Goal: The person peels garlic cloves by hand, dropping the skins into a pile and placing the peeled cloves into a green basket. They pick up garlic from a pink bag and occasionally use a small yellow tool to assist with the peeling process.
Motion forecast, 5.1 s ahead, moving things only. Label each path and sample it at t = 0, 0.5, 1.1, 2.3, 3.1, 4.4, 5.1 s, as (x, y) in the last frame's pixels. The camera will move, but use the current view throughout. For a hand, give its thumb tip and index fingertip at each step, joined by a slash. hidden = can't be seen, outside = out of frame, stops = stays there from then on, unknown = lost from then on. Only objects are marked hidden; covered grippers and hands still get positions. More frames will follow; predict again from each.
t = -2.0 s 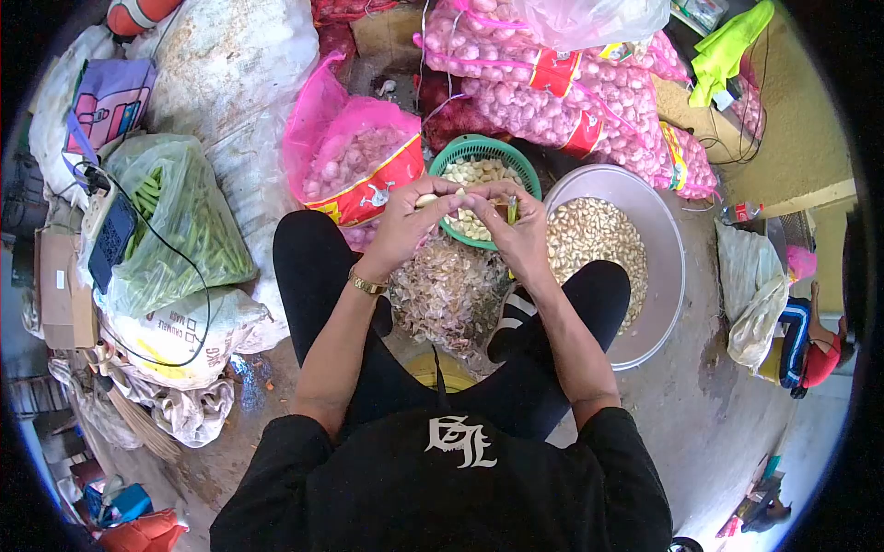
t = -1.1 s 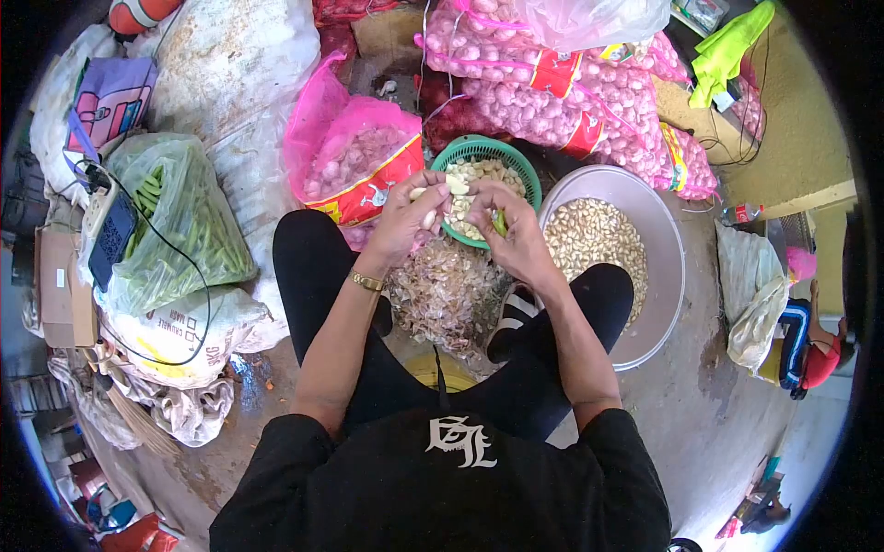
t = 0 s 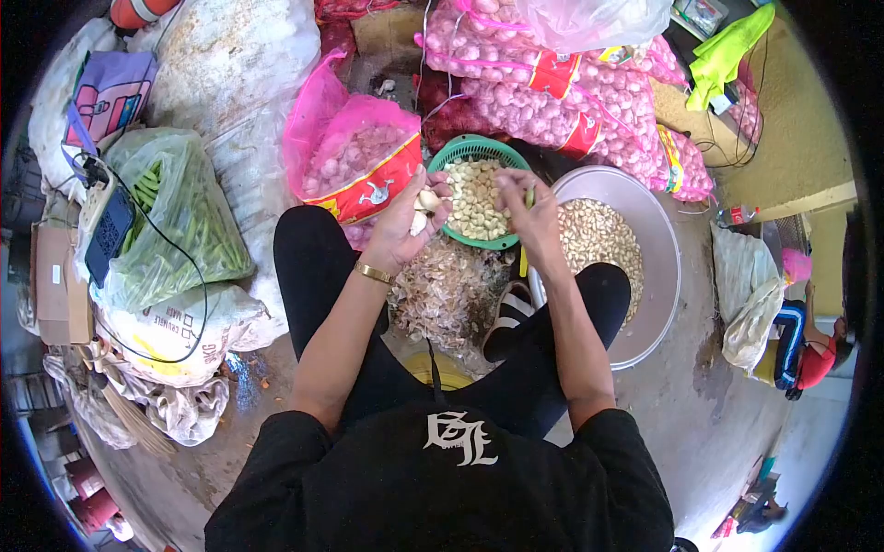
small yellow-green knife: (526, 228) (484, 214) (460, 236) (502, 221) (506, 247) (494, 208) (478, 235)
handful of garlic cloves: (424, 208) (433, 208) (433, 200) (447, 208) (431, 212) (449, 220) (417, 196)
left hand: (420, 167)/(446, 179) (421, 169)/(446, 174) (419, 170)/(446, 168) (451, 192)/(464, 180) (433, 188)/(447, 193) (454, 199)/(466, 206) (415, 164)/(430, 166)
right hand: (502, 180)/(496, 173) (453, 211)/(459, 193) (432, 236)/(435, 210) (471, 185)/(466, 189) (470, 197)/(472, 202) (471, 201)/(480, 208) (458, 246)/(478, 233)

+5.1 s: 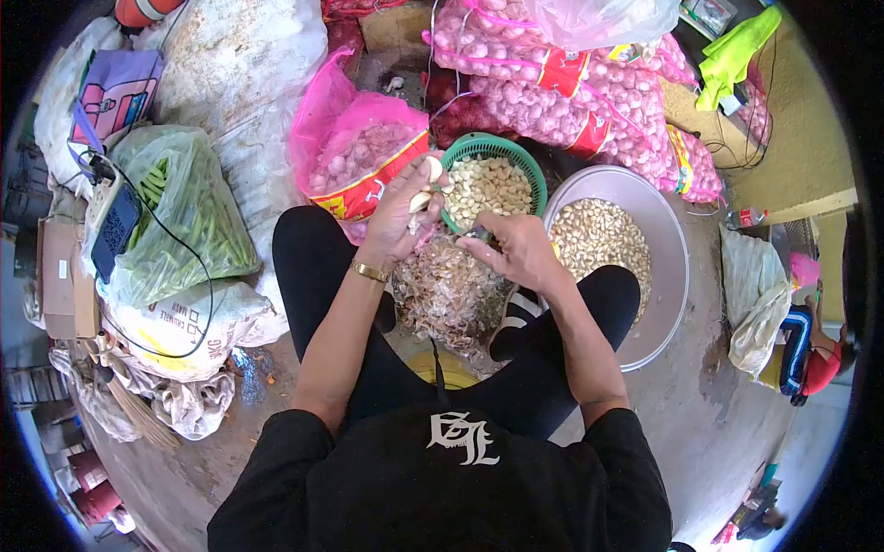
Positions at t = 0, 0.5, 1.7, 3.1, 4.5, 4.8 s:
small yellow-green knife: (483, 235) (479, 235) (519, 205) (515, 204) (507, 200) (510, 215)
handful of garlic cloves: (423, 195) (419, 196) (467, 188) (460, 200) (454, 202) (438, 201)
left hand: (421, 162)/(436, 165) (413, 164)/(433, 172) (459, 191)/(468, 173) (466, 200)/(474, 185) (461, 204)/(466, 189) (451, 188)/(458, 173)
right hand: (464, 245)/(485, 232) (465, 248)/(483, 236) (484, 191)/(478, 186) (474, 198)/(479, 197) (470, 191)/(467, 192) (473, 189)/(467, 179)

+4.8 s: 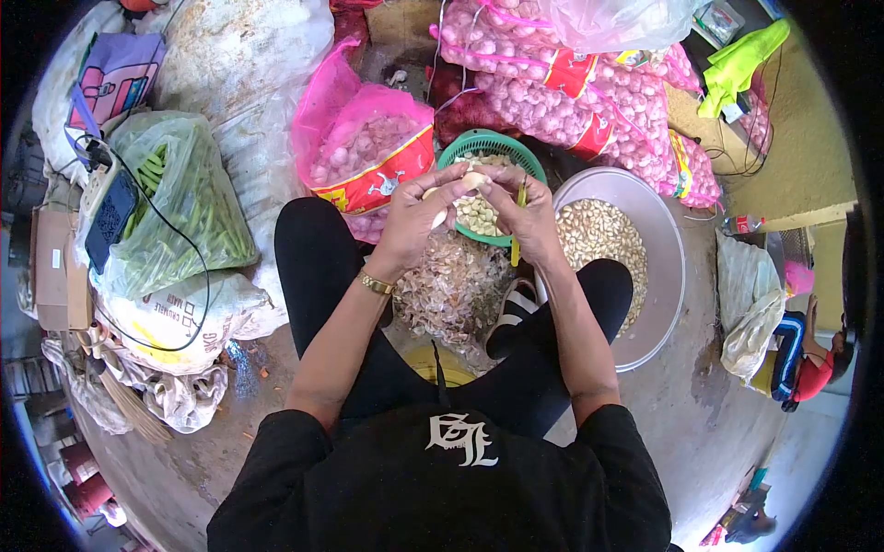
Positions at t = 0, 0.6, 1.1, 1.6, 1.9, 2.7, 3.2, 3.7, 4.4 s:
small yellow-green knife: (519, 214) (524, 200) (508, 201) (479, 232) (468, 244) (516, 201) stops
handful of garlic cloves: (447, 197) (446, 193) (443, 193) (427, 186) (425, 186) (446, 187) (445, 189) (441, 191) (455, 193)
left hand: (462, 184)/(468, 170) (463, 190)/(464, 173) (465, 191)/(465, 170) (443, 174)/(445, 153) (440, 174)/(444, 152) (459, 191)/(466, 170) (461, 190)/(467, 169) (460, 182)/(463, 158) (478, 194)/(477, 166)
right hand: (484, 187)/(478, 176) (484, 189)/(484, 181) (478, 189)/(482, 184) (468, 244)/(467, 221) (455, 258)/(454, 232) (481, 192)/(483, 175) (485, 188)/(488, 179) (481, 191)/(485, 180) (492, 187)/(495, 178)

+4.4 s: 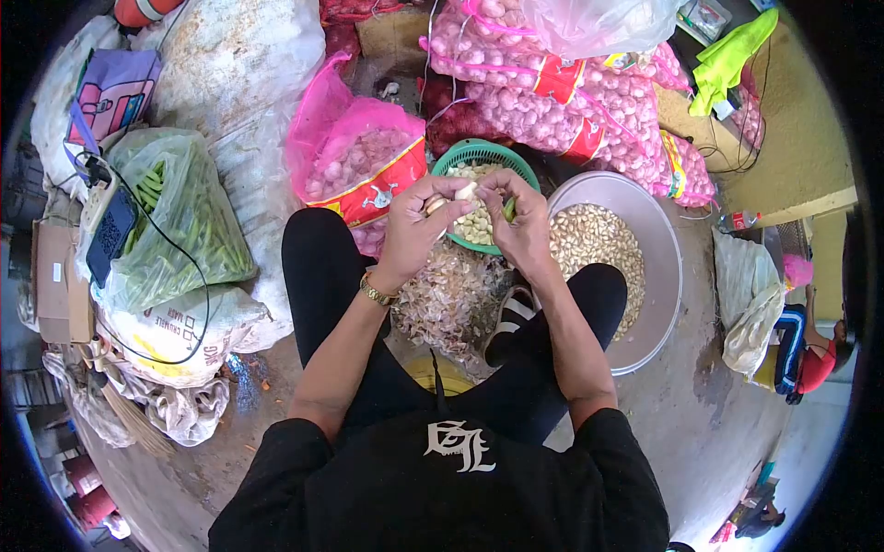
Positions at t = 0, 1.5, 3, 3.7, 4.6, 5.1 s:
small yellow-green knife: (508, 208) (500, 219) (487, 224) (507, 213) (527, 242) (492, 216)
handful of garlic cloves: (445, 204) (439, 213) (421, 200) (430, 200) (471, 190) (457, 209)
left hand: (466, 204)/(465, 177) (460, 221)/(466, 194) (441, 200)/(442, 185) (438, 183)/(445, 173) (468, 145)/(490, 158) (450, 171)/(474, 182)
right hand: (480, 196)/(483, 188) (477, 213)/(478, 198) (452, 216)/(454, 206) (478, 206)/(481, 200) (505, 249)/(509, 240) (473, 215)/(476, 194)

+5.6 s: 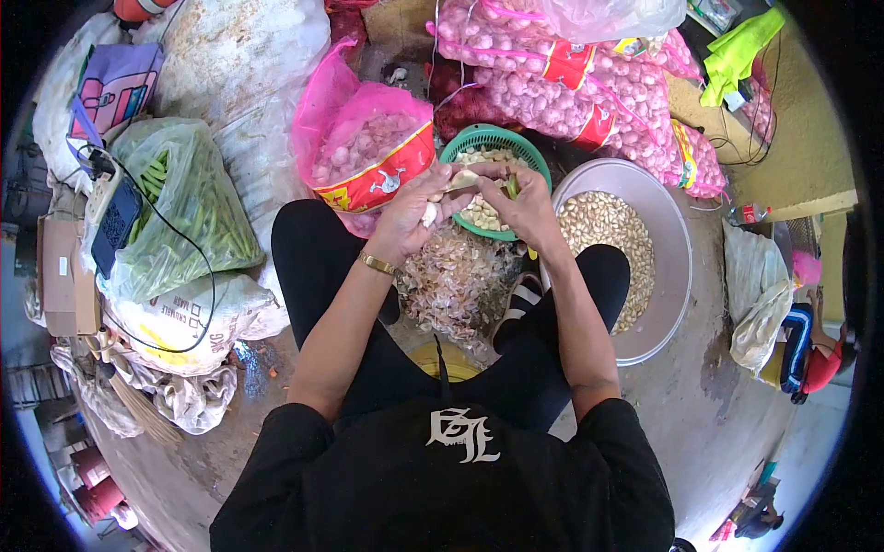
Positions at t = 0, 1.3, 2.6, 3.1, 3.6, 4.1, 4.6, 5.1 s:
handful of garlic cloves: (441, 199) (442, 193) (453, 203) (456, 202) (458, 198) (461, 200) (462, 201) (444, 193)
left hand: (441, 161)/(461, 166) (455, 180)/(465, 172) (457, 173)/(475, 163) (460, 172)/(482, 166) (467, 176)/(478, 164) (471, 184)/(479, 176) (472, 188)/(478, 181) (447, 163)/(464, 150)
right hand: (481, 187)/(473, 172) (470, 180)/(477, 172) (468, 204)/(497, 182) (465, 204)/(497, 181) (487, 177)/(503, 176) (494, 187)/(503, 181) (488, 187)/(490, 193) (478, 210)/(488, 195)

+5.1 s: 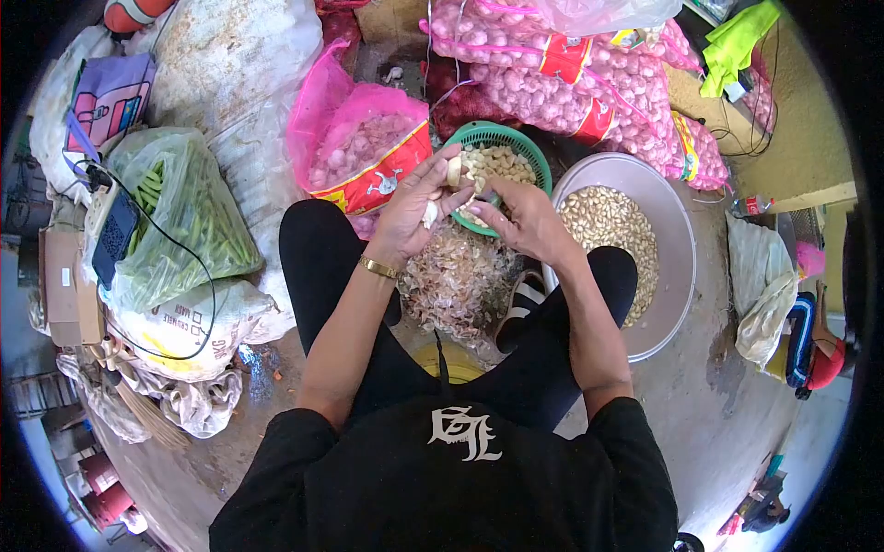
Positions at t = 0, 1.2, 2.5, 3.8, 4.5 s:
small yellow-green knife: (497, 201) (508, 182) (500, 197) (487, 199) (486, 194)
handful of garlic cloves: (439, 195) (451, 203) (465, 200) (463, 200) (460, 205)
left hand: (441, 164)/(458, 150) (455, 163)/(469, 171) (468, 168)/(480, 179) (464, 175)/(466, 191) (456, 172)/(461, 189)
right hand: (473, 212)/(484, 196) (475, 182)/(481, 171) (472, 205)/(486, 180) (466, 210)/(487, 189) (465, 200)/(488, 192)

